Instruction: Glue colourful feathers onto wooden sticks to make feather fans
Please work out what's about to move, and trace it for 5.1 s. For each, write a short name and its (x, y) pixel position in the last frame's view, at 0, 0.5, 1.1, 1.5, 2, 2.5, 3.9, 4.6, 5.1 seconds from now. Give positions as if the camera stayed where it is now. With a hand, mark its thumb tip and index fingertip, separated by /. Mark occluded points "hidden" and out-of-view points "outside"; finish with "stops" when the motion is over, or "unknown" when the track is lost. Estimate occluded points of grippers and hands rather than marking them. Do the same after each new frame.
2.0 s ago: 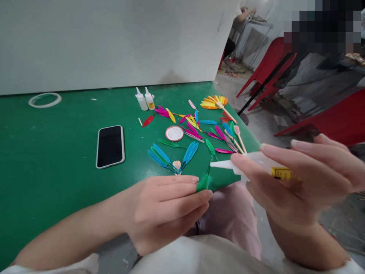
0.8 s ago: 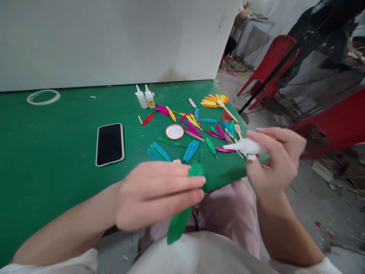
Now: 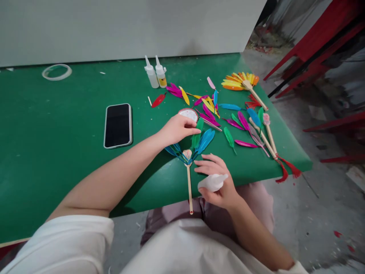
white glue bottle with yellow label: (213, 182) (199, 186) (197, 185) (196, 184) (197, 184) (197, 184) (197, 182) stops
left hand: (202, 132)/(190, 135) (203, 135)/(196, 136) (201, 138)/(205, 122) (200, 138)/(204, 123) (201, 139)/(205, 125) stops
right hand: (198, 189)/(195, 172) (187, 194)/(187, 175) (186, 191)/(187, 175) (186, 190)/(187, 176) (185, 190)/(188, 176) (186, 190)/(188, 175) (186, 188)/(188, 175) stops

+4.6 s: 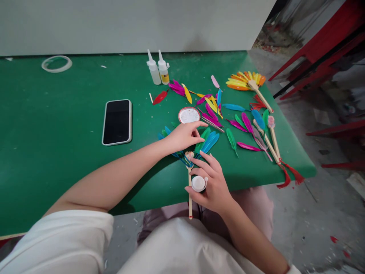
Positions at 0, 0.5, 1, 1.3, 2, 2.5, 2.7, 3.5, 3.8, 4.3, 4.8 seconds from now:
left hand: (203, 141)/(208, 127) (204, 140)/(208, 127) (212, 138)/(215, 117) (207, 135)/(214, 117) (207, 130)/(214, 118) (209, 137)/(215, 119) (207, 132)/(212, 118) unknown

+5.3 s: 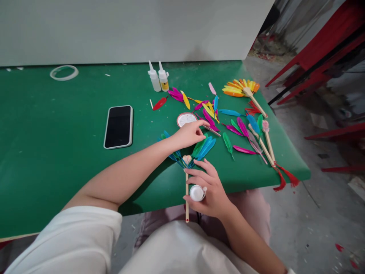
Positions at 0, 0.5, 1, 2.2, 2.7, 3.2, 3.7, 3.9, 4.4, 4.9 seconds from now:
white glue bottle with yellow label: (197, 193) (195, 185) (196, 183) (189, 185) (188, 185) (190, 185) (205, 186) (217, 185) (218, 181) (208, 184)
green feather: hidden hidden hidden hidden (187, 139) (190, 136) (189, 126) (181, 134) (181, 153) (180, 153)
left hand: (204, 138)/(210, 128) (204, 137)/(210, 128) (204, 137)/(209, 126) (223, 138)/(224, 133) (184, 124)/(183, 119) (183, 136)/(181, 131) (177, 127)/(175, 126) (169, 126)/(167, 126) (174, 140)/(170, 142) (173, 138)/(170, 139)
right hand: (185, 198)/(187, 186) (184, 191)/(186, 179) (185, 189)/(188, 180) (183, 192)/(186, 179) (183, 193)/(186, 181) (183, 192)/(186, 180) (193, 189)/(197, 180) (201, 184)/(205, 177) (200, 184)/(203, 177) (194, 188)/(197, 181)

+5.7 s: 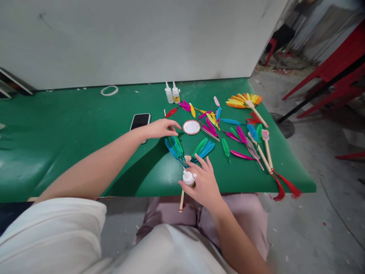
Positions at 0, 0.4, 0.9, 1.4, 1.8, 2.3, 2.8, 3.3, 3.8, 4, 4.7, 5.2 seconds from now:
white glue bottle with yellow label: (189, 178) (198, 182) (208, 181) (227, 173) (230, 171) (229, 173) (231, 174) (224, 175) (213, 175) (212, 176) (196, 181) (191, 180)
green feather: (177, 144) (178, 119) (220, 131) stops
green feather: (259, 131) (259, 131) (259, 131) (259, 131) (259, 131) (264, 134) (259, 119) (194, 135) (196, 140) (198, 143) stops
blue feather: (253, 132) (253, 132) (253, 132) (258, 128) (246, 118) (225, 114) stops
left hand: (178, 135)/(180, 130) (177, 110)/(178, 106) (227, 120)/(226, 119) (249, 121)/(248, 123) (231, 120)/(230, 119) (268, 134)/(257, 129) (264, 118)/(257, 119) (196, 139)/(192, 136) (197, 144)/(197, 139) (197, 147)/(200, 136) (198, 149)/(203, 134) (198, 150)/(203, 134)
right hand: (181, 183)/(184, 174) (186, 184)/(189, 177) (199, 175)/(199, 175) (207, 172)/(216, 169) (211, 170)/(218, 168) (210, 171)/(218, 167) (213, 170)/(221, 167) (207, 171)/(211, 166) (198, 171)/(202, 168) (200, 171)/(200, 169) (190, 179)/(186, 170) (187, 179)/(186, 172)

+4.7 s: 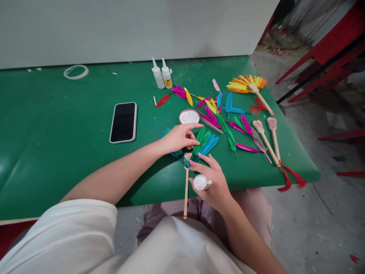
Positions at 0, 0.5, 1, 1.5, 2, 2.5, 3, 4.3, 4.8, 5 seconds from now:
white glue bottle with yellow label: (201, 183) (194, 181) (194, 180) (218, 176) (237, 162) (247, 173) (303, 198) (293, 137) (244, 115) (258, 116)
green feather: (199, 138) (199, 139) (199, 138) (198, 134) (202, 224) (199, 262) (202, 261) (200, 263) (204, 195) (204, 202)
left hand: (200, 144)/(204, 126) (200, 145)/(204, 126) (200, 142)/(204, 125) (200, 138)/(198, 134) (206, 208)/(207, 208) (203, 248)/(209, 240) (204, 253)/(211, 242) (208, 239)/(214, 228) (208, 184)/(217, 180) (208, 194)/(218, 190)
right hand: (193, 181)/(188, 171) (189, 181)/(188, 172) (189, 180)/(187, 172) (202, 172)/(204, 168) (241, 169)/(224, 155) (233, 180)/(240, 156) (285, 195)/(270, 174) (339, 73)/(318, 89) (265, 81)/(250, 90) (277, 87)/(264, 94)

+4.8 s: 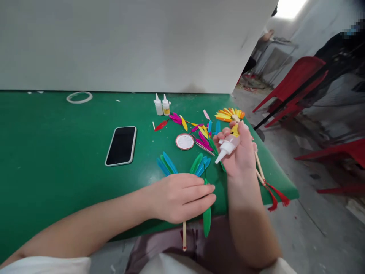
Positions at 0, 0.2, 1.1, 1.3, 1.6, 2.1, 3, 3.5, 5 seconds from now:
white glue bottle with yellow label: (231, 143) (240, 145) (264, 167) (265, 166) (284, 156) (278, 153) (266, 151) (246, 151) (278, 148)
green feather: (207, 211) (207, 221) (211, 243) (210, 239) (189, 158) (187, 153) (194, 189) (205, 219) (202, 172)
left hand: (207, 204)/(215, 200) (208, 214)/(216, 209) (210, 241)/(222, 237) (208, 233)/(221, 231) (192, 160)/(204, 162) (187, 148)/(197, 154) (190, 183)/(209, 180) (206, 214)/(209, 212) (198, 189)/(208, 186)
right hand: (242, 121)/(233, 126) (249, 128)/(242, 131) (288, 154)/(265, 156) (286, 156)/(268, 156) (308, 145)/(290, 143) (300, 140)/(280, 138) (288, 134)/(269, 138) (255, 135)/(243, 123) (303, 130)/(268, 136)

